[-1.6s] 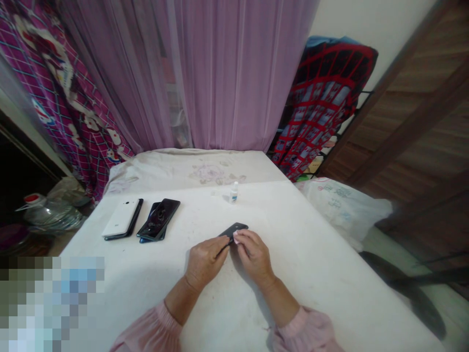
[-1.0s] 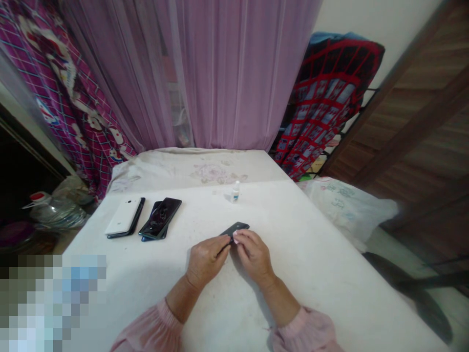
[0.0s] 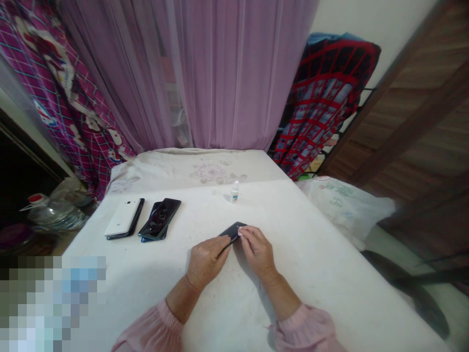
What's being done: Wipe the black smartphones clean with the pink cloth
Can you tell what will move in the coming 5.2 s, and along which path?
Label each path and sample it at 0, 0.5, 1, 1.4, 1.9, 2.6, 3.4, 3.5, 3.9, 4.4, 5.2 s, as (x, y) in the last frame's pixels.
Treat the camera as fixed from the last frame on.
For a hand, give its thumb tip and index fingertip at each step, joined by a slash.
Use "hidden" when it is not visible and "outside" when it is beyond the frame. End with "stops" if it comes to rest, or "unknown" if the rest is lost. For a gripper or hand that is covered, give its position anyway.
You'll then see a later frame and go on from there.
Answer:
small pink cloth: (240, 232) (237, 233) (237, 233) (248, 226) (245, 227) (246, 227) (248, 226) (248, 226) (241, 230) (234, 235) (244, 226)
right hand: (245, 235)/(237, 230) (241, 239)/(233, 233) (241, 238)/(234, 232) (251, 230)/(244, 223) (248, 233)/(241, 226) (249, 232)/(242, 226) (251, 230)/(244, 223) (250, 231)/(243, 224) (245, 236)/(237, 229) (239, 241)/(230, 233) (248, 232)/(240, 225)

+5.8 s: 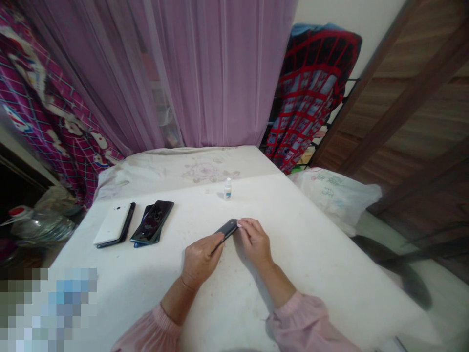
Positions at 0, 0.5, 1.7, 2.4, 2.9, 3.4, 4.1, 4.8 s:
black smartphone: (224, 233) (229, 233) (225, 236) (223, 244) (226, 247) (226, 248) (226, 249) (223, 252)
small pink cloth: (239, 223) (245, 227) (234, 223) (232, 232) (238, 233) (210, 252) (235, 240) (227, 249)
left hand: (221, 244)/(225, 236) (218, 241)/(222, 234) (223, 238)/(224, 230) (218, 251)/(221, 245) (218, 255)/(222, 247) (216, 252)/(220, 249) (221, 256)/(224, 246) (219, 257)/(224, 248)
right hand: (243, 229)/(236, 223) (246, 224)/(242, 221) (240, 226)/(231, 221) (238, 237)/(225, 232) (243, 238)/(231, 233) (221, 251)/(209, 249) (241, 245)/(228, 237) (238, 252)/(224, 244)

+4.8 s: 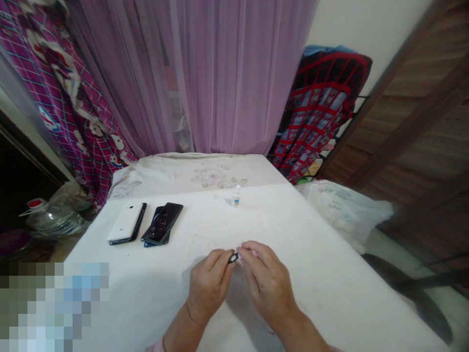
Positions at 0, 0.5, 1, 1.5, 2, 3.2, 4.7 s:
black smartphone: (233, 258) (230, 257) (229, 258) (230, 256) (231, 255) (235, 234) (235, 232)
small pink cloth: (239, 255) (234, 253) (231, 253) (235, 250) (230, 253) (244, 228) (245, 226)
left hand: (229, 263)/(234, 254) (226, 261)/(232, 253) (226, 260)/(232, 253) (226, 260)/(232, 251) (226, 260)/(232, 253) (227, 237)/(232, 233) (236, 234)/(235, 229)
right hand: (249, 259)/(235, 250) (245, 256)/(233, 249) (242, 257)/(231, 249) (244, 256)/(232, 248) (244, 260)/(230, 251) (248, 233)/(237, 226) (248, 227)/(241, 223)

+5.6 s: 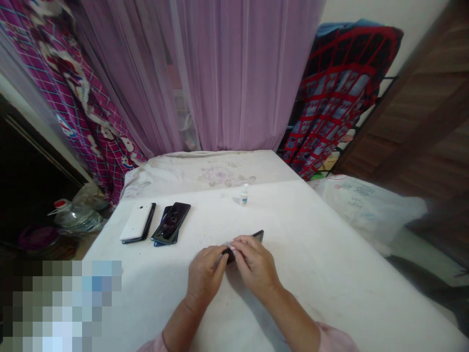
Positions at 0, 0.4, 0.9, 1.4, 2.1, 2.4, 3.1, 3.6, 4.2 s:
black smartphone: (238, 248) (245, 246) (243, 251) (247, 247) (248, 248) (245, 251) (245, 251) (248, 246) (243, 251)
small pink cloth: (232, 247) (225, 256) (246, 245) (230, 256) (229, 258) (254, 246) (247, 250) (229, 257) (244, 249)
left hand: (224, 254)/(228, 248) (222, 263)/(232, 261) (231, 261)/(234, 255) (227, 259)/(232, 257) (226, 260)/(233, 257) (232, 261)/(234, 254) stops
right hand: (238, 249)/(229, 244) (230, 258)/(221, 257) (250, 248)/(243, 245) (236, 259)/(227, 255) (235, 262)/(226, 259) (256, 251)/(248, 248) (252, 253)/(244, 249) (235, 260)/(227, 256) (249, 251)/(241, 248)

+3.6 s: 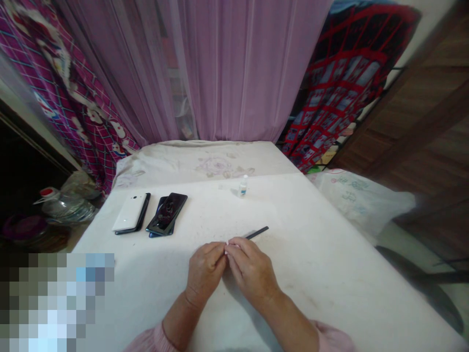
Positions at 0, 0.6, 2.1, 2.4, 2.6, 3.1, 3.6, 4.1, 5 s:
small pink cloth: (226, 248) (242, 241) (265, 228) (235, 244) (238, 242) (255, 232) (229, 244) (261, 229) (264, 230)
right hand: (233, 252)/(224, 248) (247, 243)/(239, 240) (267, 231)/(261, 228) (242, 247)/(234, 242) (245, 245)/(236, 241) (259, 236)/(251, 231) (235, 249)/(227, 245) (264, 232)/(257, 228) (268, 232)/(260, 227)

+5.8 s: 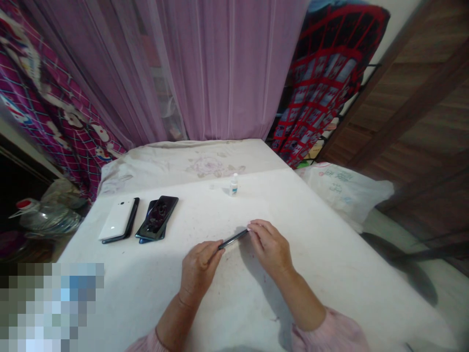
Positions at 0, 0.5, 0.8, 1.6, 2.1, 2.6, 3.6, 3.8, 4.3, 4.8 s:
black smartphone: (234, 239) (236, 237) (236, 236) (249, 227) (240, 226) (238, 230) (237, 232) (239, 230) (238, 231) (234, 235)
small pink cloth: (249, 228) (259, 222) (259, 222) (254, 224) (244, 218) (250, 220) (245, 225) (252, 221) (249, 221) (236, 227)
left hand: (221, 249)/(223, 243) (221, 249)/(223, 242) (220, 248)/(222, 241) (247, 229)/(243, 232) (237, 223)/(241, 216) (232, 236)/(234, 230) stops
right hand: (252, 231)/(246, 228) (260, 223)/(256, 221) (259, 223)/(257, 221) (256, 225)/(252, 223) (251, 221)/(242, 214) (255, 226)/(246, 221) (251, 229)/(241, 225) (257, 226)/(248, 222) (254, 227)/(244, 222) (244, 230)/(234, 225)

